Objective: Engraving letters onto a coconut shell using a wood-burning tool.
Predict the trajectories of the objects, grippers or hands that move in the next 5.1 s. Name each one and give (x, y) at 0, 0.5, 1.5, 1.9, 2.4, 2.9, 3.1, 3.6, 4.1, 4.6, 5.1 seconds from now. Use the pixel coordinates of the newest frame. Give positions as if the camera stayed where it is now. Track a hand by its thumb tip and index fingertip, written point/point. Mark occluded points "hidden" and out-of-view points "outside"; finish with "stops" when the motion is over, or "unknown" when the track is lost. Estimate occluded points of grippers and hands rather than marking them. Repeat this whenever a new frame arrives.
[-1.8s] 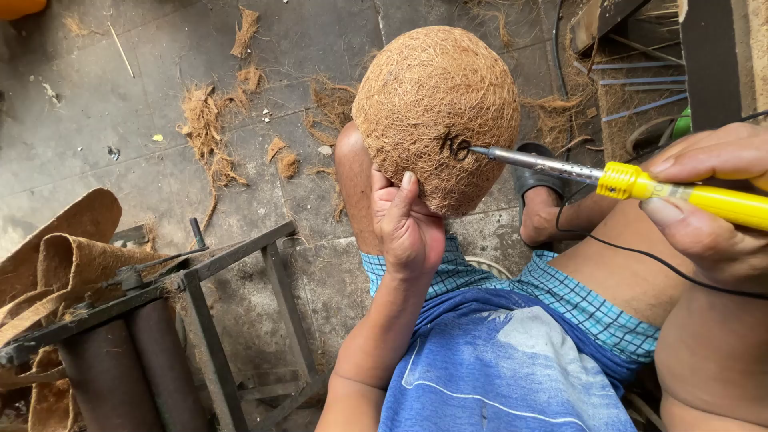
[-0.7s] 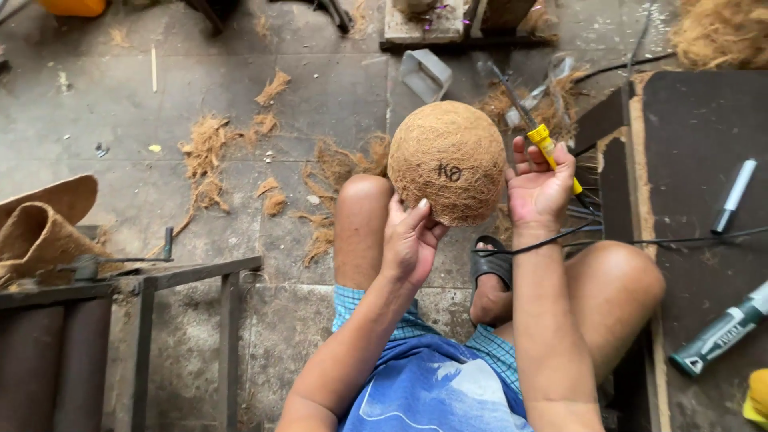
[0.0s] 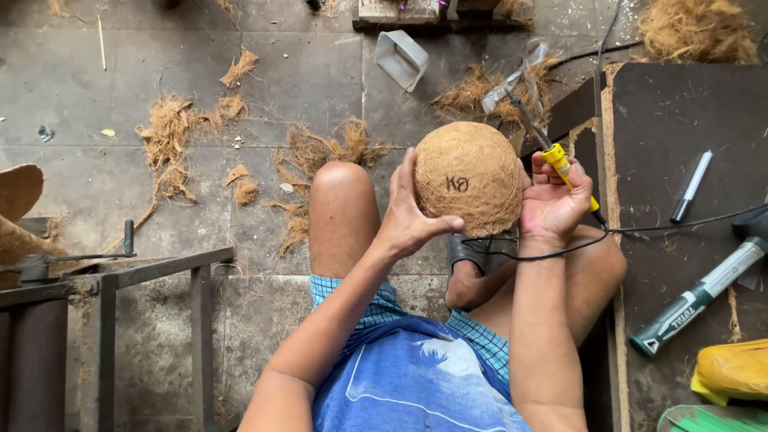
round fibrous coconut shell: (468, 176) (475, 187) (437, 113) stops
yellow-handled wood-burning tool: (554, 156) (557, 164) (530, 202) (525, 202) (524, 201) (527, 199) (525, 197) (527, 191) stops
left hand: (466, 229)/(410, 147) (469, 232)/(430, 150) (447, 166)/(391, 89) (452, 167)/(394, 93) stops
right hand: (575, 169)/(569, 161) (575, 175)/(568, 170) (543, 214)/(556, 210) (540, 215)/(553, 210) (542, 216)/(554, 208) (545, 212)/(555, 206) (545, 209)/(555, 201) (547, 205)/(560, 199) (547, 202)/(560, 196) stops

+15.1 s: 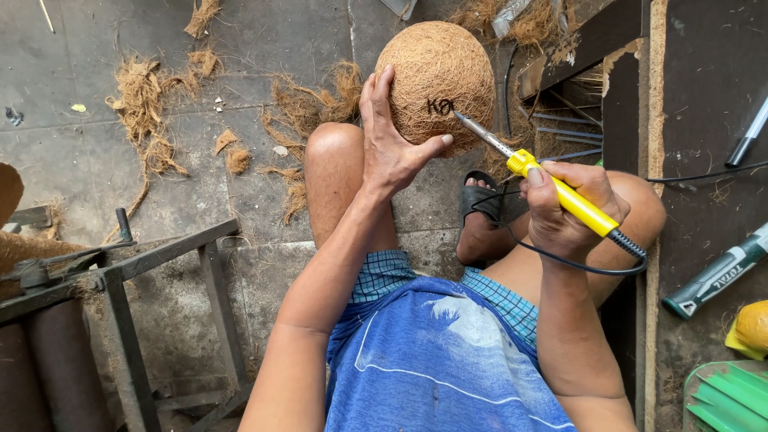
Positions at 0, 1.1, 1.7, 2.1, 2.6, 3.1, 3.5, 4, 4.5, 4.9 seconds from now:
round fibrous coconut shell: (436, 86) (438, 88) (444, 91) (450, 91) (451, 91) (449, 91) (451, 93) (454, 95) stops
yellow-handled wood-burning tool: (523, 164) (532, 160) (545, 150) (554, 145) (557, 140) (561, 131) (566, 125) (570, 122) stops
left hand: (446, 139)/(388, 69) (446, 141)/(390, 69) (448, 141)/(394, 69) (451, 142)/(400, 70) (451, 143)/(400, 70) (449, 143)/(398, 69) (449, 143)/(400, 70) (450, 145)/(402, 69) stops
right hand: (543, 166)/(549, 166) (552, 160)/(559, 162) (568, 149)/(575, 150) (580, 143)/(583, 143) (578, 136)/(585, 134) (583, 127)/(590, 120) (587, 119)/(594, 114) (590, 113)/(599, 109) (596, 112)/(603, 109) (597, 113)/(603, 109)

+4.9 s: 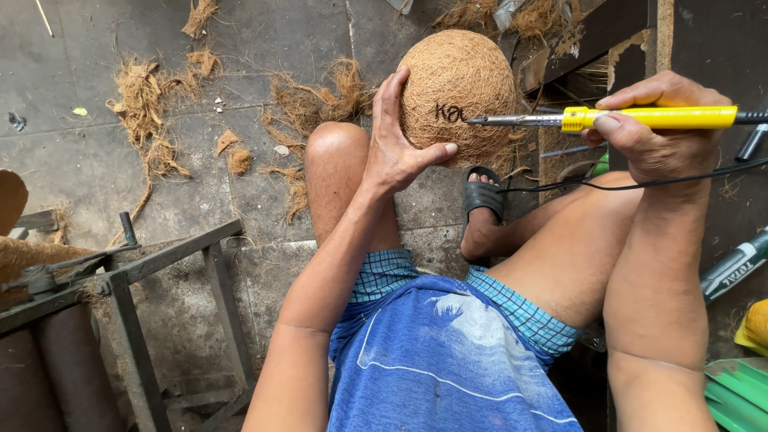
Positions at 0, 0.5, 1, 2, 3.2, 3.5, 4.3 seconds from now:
yellow-handled wood-burning tool: (577, 120) (580, 119) (582, 118) (582, 105) (581, 98) (582, 98) (602, 92)
right hand: (601, 111)/(607, 107) (603, 111)/(611, 106) (603, 110)/(611, 99) (598, 99)/(609, 80) (596, 87)/(606, 69) (596, 88)/(606, 68) (624, 82)/(634, 65)

